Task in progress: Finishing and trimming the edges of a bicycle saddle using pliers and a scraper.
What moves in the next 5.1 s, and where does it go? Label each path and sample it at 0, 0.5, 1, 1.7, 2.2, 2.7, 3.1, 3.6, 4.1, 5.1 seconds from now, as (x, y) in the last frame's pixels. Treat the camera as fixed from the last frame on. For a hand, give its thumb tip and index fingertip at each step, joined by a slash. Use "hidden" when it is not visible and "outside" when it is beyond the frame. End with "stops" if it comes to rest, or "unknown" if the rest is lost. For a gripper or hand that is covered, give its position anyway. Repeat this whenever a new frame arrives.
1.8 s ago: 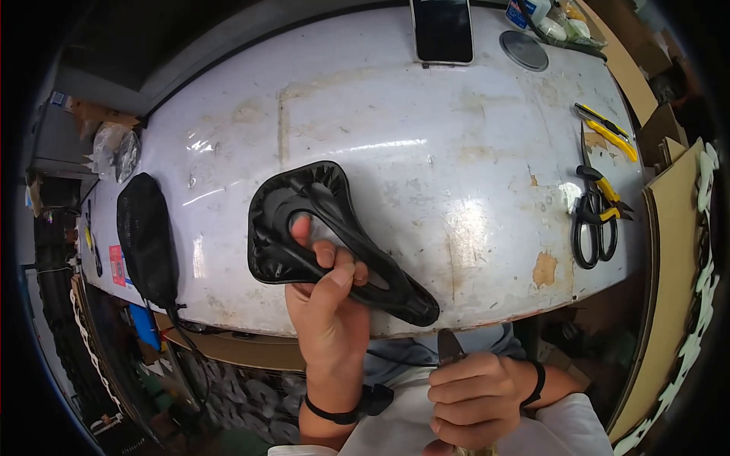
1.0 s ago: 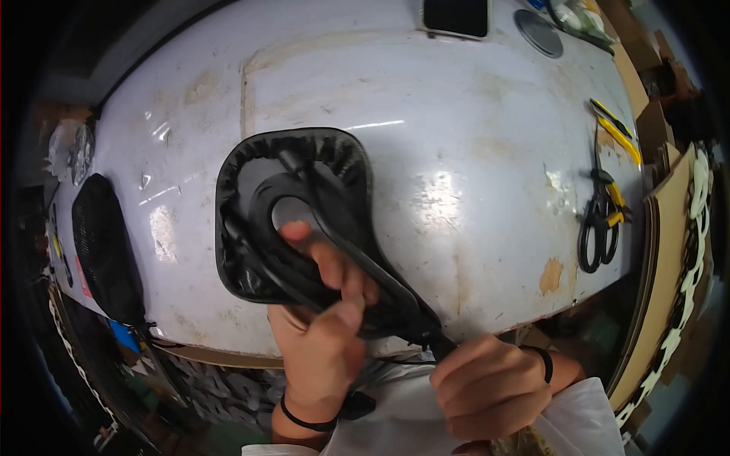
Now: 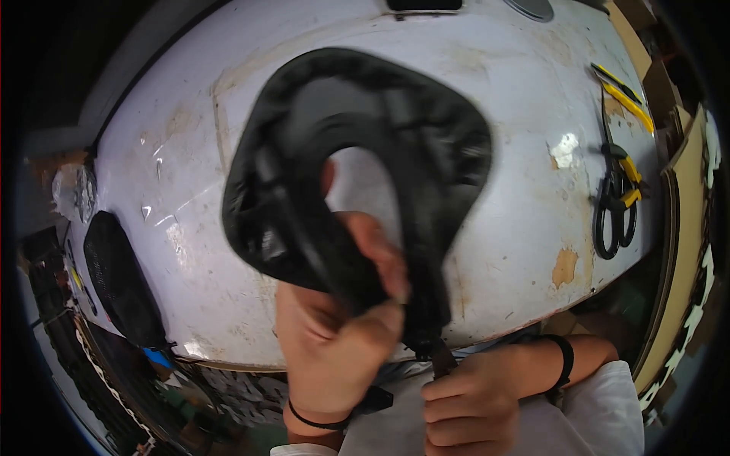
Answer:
black bicycle saddle: (365, 188) (369, 189) (304, 304) (288, 352) (300, 289) (287, 298) (303, 299) (299, 307) (285, 337) (285, 339)
tape-wrapped scraper: (465, 413) (468, 414) (471, 421) (471, 420) (470, 421) (512, 402) (489, 428) (464, 420) stops
left hand: (395, 311)/(336, 187) (398, 286)/(341, 173) (315, 337)/(267, 299) (343, 391)/(274, 337) (313, 325)/(271, 277) (323, 346)/(297, 309) (315, 334)/(264, 289) (319, 339)/(263, 298) (331, 373)/(269, 328) (347, 378)/(304, 356)
right hand: (428, 449)/(445, 434) (434, 451)/(446, 433) outside/(454, 444) outside/(450, 439) outside/(452, 442) (470, 442)/(479, 430) outside/(475, 451) outside/(442, 437) outside/(440, 446) outside/(445, 448)

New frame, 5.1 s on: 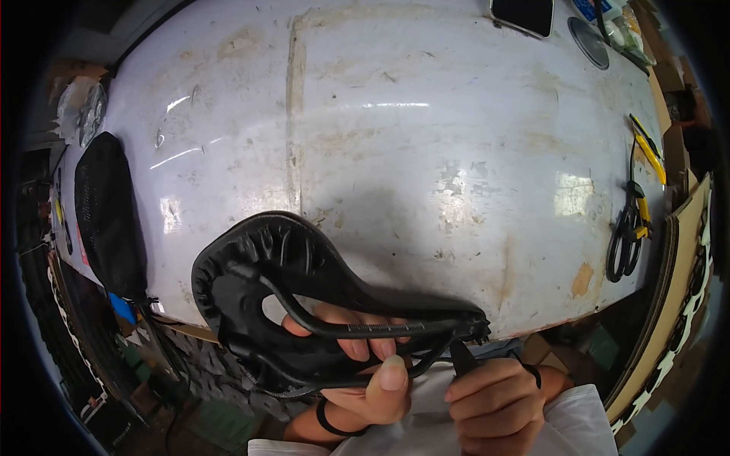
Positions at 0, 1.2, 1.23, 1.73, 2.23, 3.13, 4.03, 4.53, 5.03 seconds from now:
black bicycle saddle: (317, 310) (335, 288) (332, 292) (443, 283) (463, 302) (468, 297) (465, 293) (464, 288) (467, 287)
tape-wrapped scraper: (488, 408) (531, 213) (530, 214) (591, 390) (482, 419) (475, 424) (454, 429) (454, 432) (447, 431)
left hand: (389, 360)/(334, 333) (394, 343)/(312, 288) (390, 346)/(304, 284) (453, 300)/(453, 205) (478, 321)/(484, 213) (474, 317)/(478, 214) (470, 307)/(474, 210) stops
right hand: outside/(470, 440) (529, 261)/(548, 216) (530, 257)/(547, 211) (599, 450)/(635, 407) outside/(473, 447) outside/(479, 445) outside outside outside

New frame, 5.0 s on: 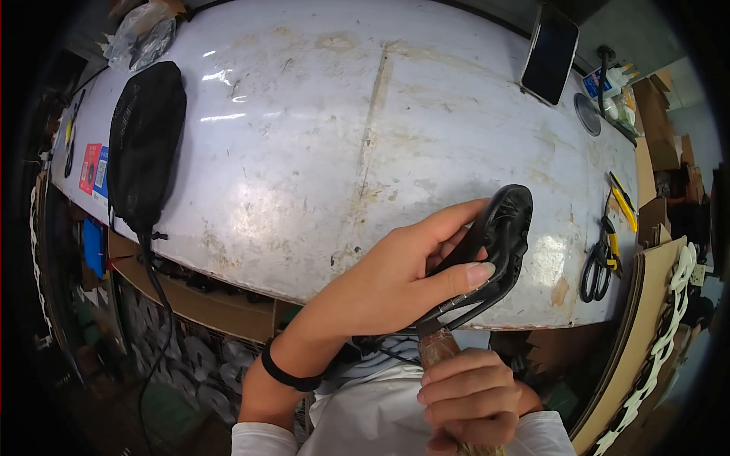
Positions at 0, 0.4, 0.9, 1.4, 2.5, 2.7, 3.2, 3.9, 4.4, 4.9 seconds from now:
black bicycle saddle: (479, 264) (477, 261) (477, 262) (479, 264) (465, 256) (462, 231) (426, 253) (411, 262) (401, 259) (404, 260)
tape-wrapped scraper: (456, 393) (458, 388) (465, 397) (427, 397) (564, 233) (561, 239) stops
left hand: (482, 275)/(486, 210) (485, 269)/(488, 211) (481, 270)/(484, 210) (480, 269)/(483, 211) (438, 232)/(460, 234) (412, 242)/(440, 215) (321, 224)/(323, 153) (366, 230)/(335, 180) (358, 238)/(321, 188) (359, 234)/(323, 185)
right hand: (436, 455)/(461, 424) (439, 444)/(466, 417) (451, 455)/(468, 423) (386, 439)/(422, 430) (548, 269)/(577, 241) (489, 337)/(500, 297) (463, 336)/(490, 279) (469, 362)/(475, 319) (452, 343)/(471, 283) (474, 357)/(485, 305)

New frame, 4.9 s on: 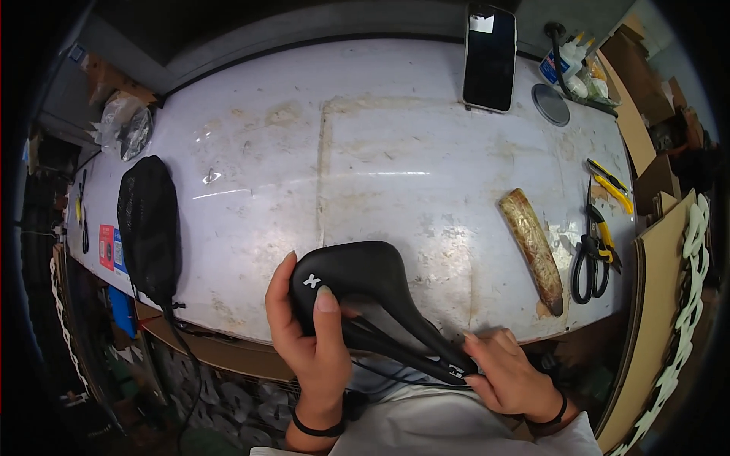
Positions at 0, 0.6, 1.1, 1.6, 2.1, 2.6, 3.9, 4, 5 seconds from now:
black bicycle saddle: (371, 306) (362, 306) (396, 336) (414, 329) (415, 358) (452, 396) (255, 367) (254, 365) hidden
left hand: (324, 292)/(292, 255) (312, 297)/(279, 263) (342, 388)/(323, 318) (375, 374)/(375, 340) (396, 401)/(376, 367) (388, 421)/(390, 409) (250, 394)/(251, 384) (247, 389)/(248, 380) (262, 350)/(258, 343)
right hand: (462, 378)/(459, 331) (431, 353)/(439, 298) (499, 367)/(510, 282) (466, 351)/(522, 269) (457, 387)/(540, 306) (463, 396)/(534, 328) (446, 392)/(438, 359) (446, 392)/(439, 359) (447, 384)/(447, 355)

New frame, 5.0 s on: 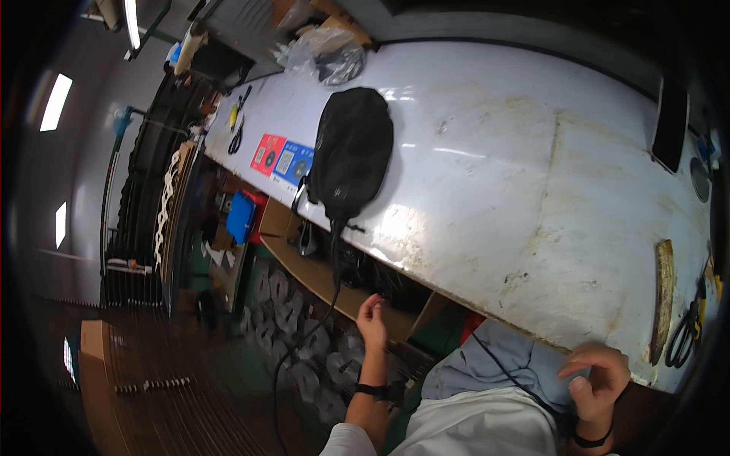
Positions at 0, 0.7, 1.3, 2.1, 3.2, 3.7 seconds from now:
saddle with loose untrimmed black cover: hidden hidden hidden (525, 396) (555, 356) (556, 347)
left hand: (377, 303)/(377, 296) (392, 382)/(383, 380) (381, 354)/(368, 355) (492, 398)/(508, 361) (505, 360)/(555, 277) (515, 344)/(535, 260)
right hand: (574, 382)/(580, 358) (592, 338)/(589, 289) (550, 368)/(571, 329) (517, 436)/(540, 367) (590, 360)/(582, 338) (590, 342)/(579, 332)

